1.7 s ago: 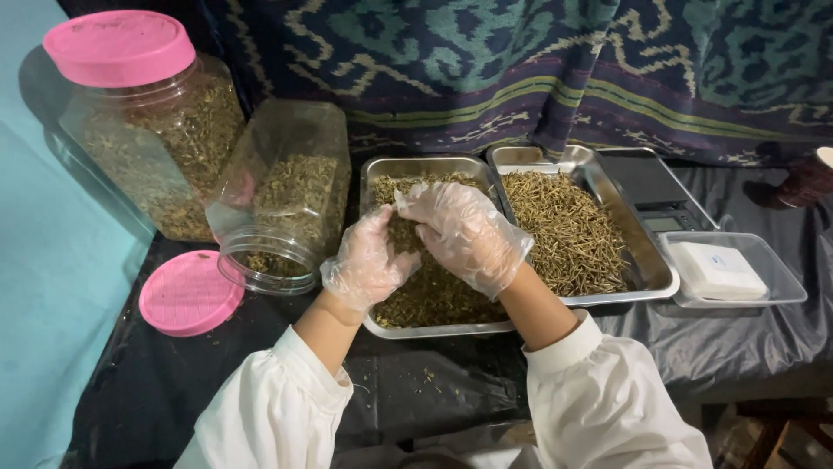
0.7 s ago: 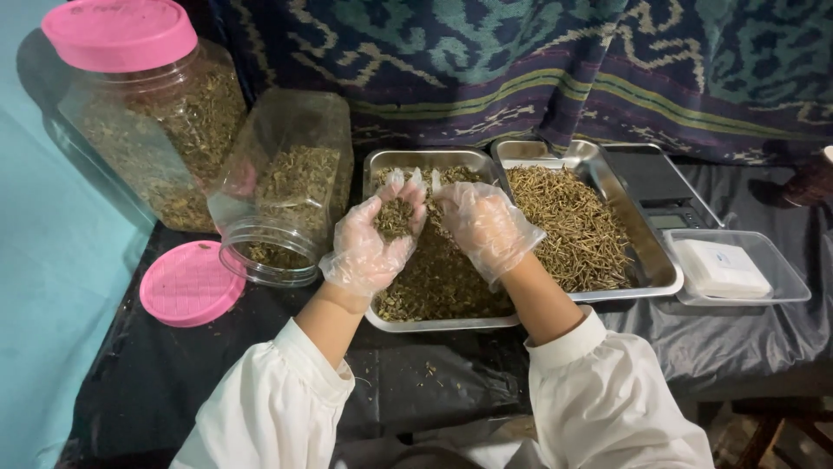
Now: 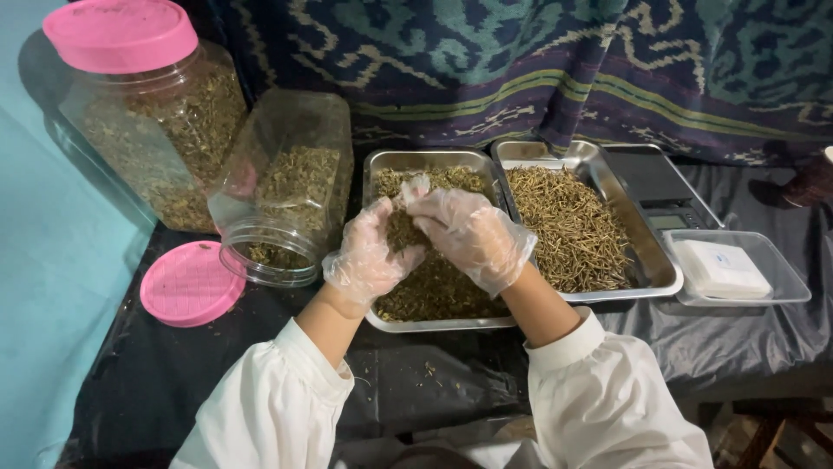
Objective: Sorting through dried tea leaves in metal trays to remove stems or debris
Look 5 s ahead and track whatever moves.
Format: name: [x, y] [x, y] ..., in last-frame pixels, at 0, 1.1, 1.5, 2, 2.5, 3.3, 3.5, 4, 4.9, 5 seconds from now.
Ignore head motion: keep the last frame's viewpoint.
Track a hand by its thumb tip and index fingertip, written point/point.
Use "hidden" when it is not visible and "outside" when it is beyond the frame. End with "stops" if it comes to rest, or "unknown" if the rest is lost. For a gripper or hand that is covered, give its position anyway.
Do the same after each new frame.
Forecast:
handful of dried tea leaves: [402, 229] [396, 227] [394, 227] [396, 227] [396, 228] [389, 222] stops
left hand: [404, 231]/[401, 195] [373, 204]/[398, 192] [369, 201]/[395, 189] [376, 197]/[401, 189] [376, 198]/[401, 188] [369, 194]/[394, 180] [360, 190]/[384, 177] [367, 193]/[390, 181] stops
right hand: [418, 218]/[406, 210] [433, 198]/[454, 217] [432, 201]/[455, 225] [428, 207]/[447, 221] [430, 213]/[448, 221] [442, 212]/[450, 214] [453, 219]/[446, 214] [441, 253]/[435, 246] [437, 255]/[441, 232] [437, 236]/[433, 221]

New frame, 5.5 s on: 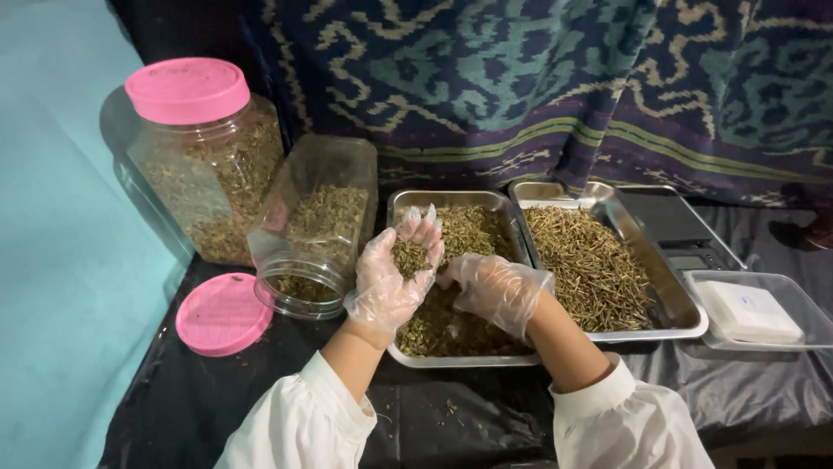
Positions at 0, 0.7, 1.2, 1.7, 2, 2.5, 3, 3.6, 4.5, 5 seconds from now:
handful of dried tea leaves: [410, 258] [410, 257] [409, 257] [410, 256] [411, 258] [436, 275] [432, 267] [409, 252] [409, 251] [429, 263]
left hand: [390, 228]/[415, 218] [391, 229]/[415, 218] [393, 227]/[412, 220] [392, 227]/[414, 220] [394, 228]/[419, 220] [414, 245]/[443, 239] [429, 256]/[442, 232] [388, 227]/[416, 214] [387, 226]/[415, 213] [402, 230]/[435, 222]
right hand: [450, 302]/[442, 283] [446, 307]/[436, 289] [422, 345]/[401, 318] [431, 321]/[429, 315] [448, 266]/[454, 274] [465, 251]/[463, 241] [487, 239]/[482, 244] [447, 328]/[434, 300] [457, 287]/[459, 278] [435, 259]/[438, 252]

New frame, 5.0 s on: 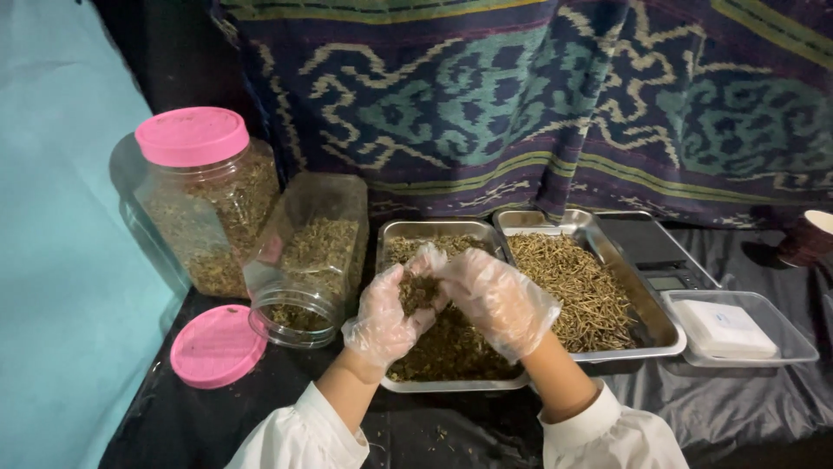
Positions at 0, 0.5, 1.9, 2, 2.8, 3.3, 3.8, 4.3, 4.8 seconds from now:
handful of dried tea leaves: [418, 292] [422, 295] [307, 288] hidden hidden hidden hidden hidden hidden
left hand: [391, 261]/[422, 253] [406, 269]/[427, 265] [293, 253]/[301, 253] [304, 250]/[307, 248] [336, 287]/[332, 266] [314, 308]/[311, 296] [317, 295]/[312, 289] [304, 312]/[295, 310] [306, 312]/[294, 315]
right hand: [423, 288]/[426, 281] [459, 258]/[466, 259] [452, 288]/[455, 282] [453, 287]/[456, 282] [446, 291]/[449, 289] [443, 293]/[446, 290] stops

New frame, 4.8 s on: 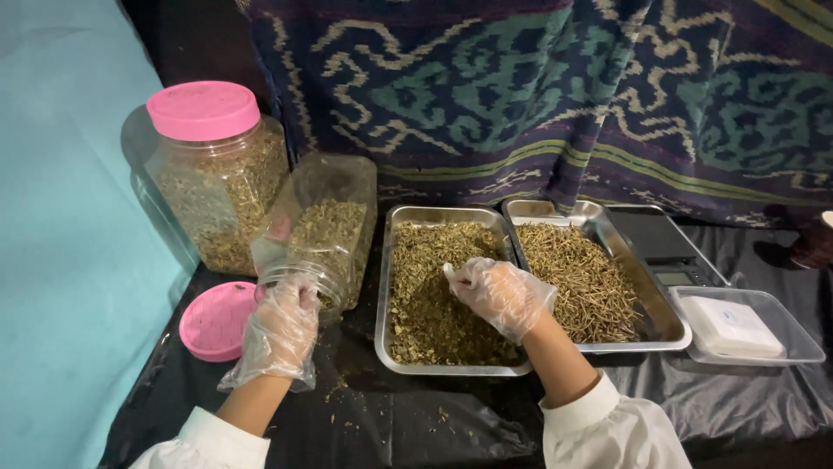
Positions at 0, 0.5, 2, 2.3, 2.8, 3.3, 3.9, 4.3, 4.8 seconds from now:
left hand: [315, 291]/[303, 294] [294, 308]/[300, 314] [441, 287]/[449, 278] [426, 275]/[438, 270] [422, 278]/[434, 275] [421, 279]/[433, 274] [420, 281]/[434, 276] [424, 281]/[435, 274] [423, 277]/[424, 260]
right hand: [451, 284]/[453, 281] [455, 282]/[449, 275] [457, 283]/[454, 275] [468, 281]/[467, 270] [443, 323]/[441, 319] [442, 300]/[452, 304] [542, 262]/[542, 268] [543, 301]/[542, 281] [517, 315]/[488, 288]

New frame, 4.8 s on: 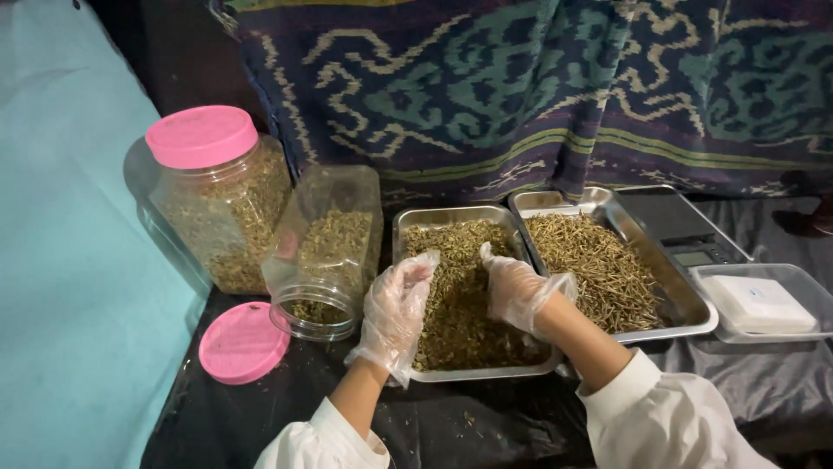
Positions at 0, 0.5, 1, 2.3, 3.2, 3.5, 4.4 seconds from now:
right hand: [531, 310]/[498, 285] [503, 260]/[487, 252] [461, 279]/[447, 259] [468, 284]/[460, 278] [510, 248]/[502, 254] [482, 266]/[473, 257] [524, 300]/[513, 306]

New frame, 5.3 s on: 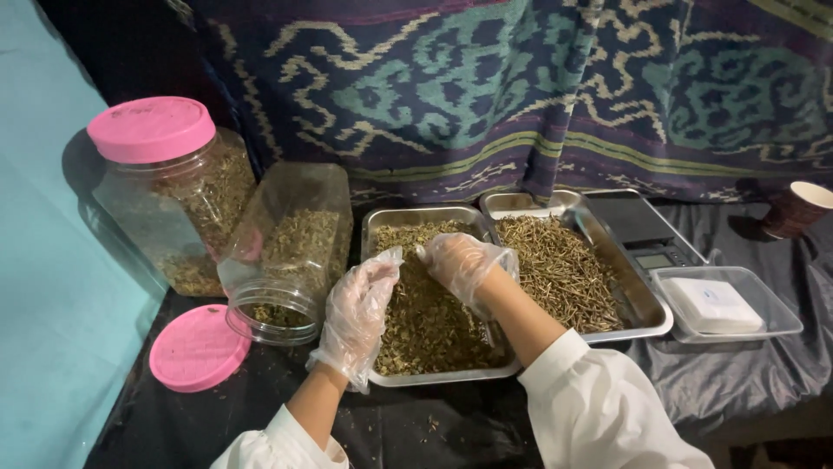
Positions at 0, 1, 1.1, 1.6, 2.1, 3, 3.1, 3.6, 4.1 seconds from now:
right hand: [437, 266]/[440, 265] [461, 245]/[468, 248] [458, 238]/[466, 242] [454, 242]/[470, 247] [455, 243]/[461, 251] [427, 337]/[401, 289] [435, 308]/[419, 278] [443, 263]/[440, 241] [456, 321]/[452, 300]

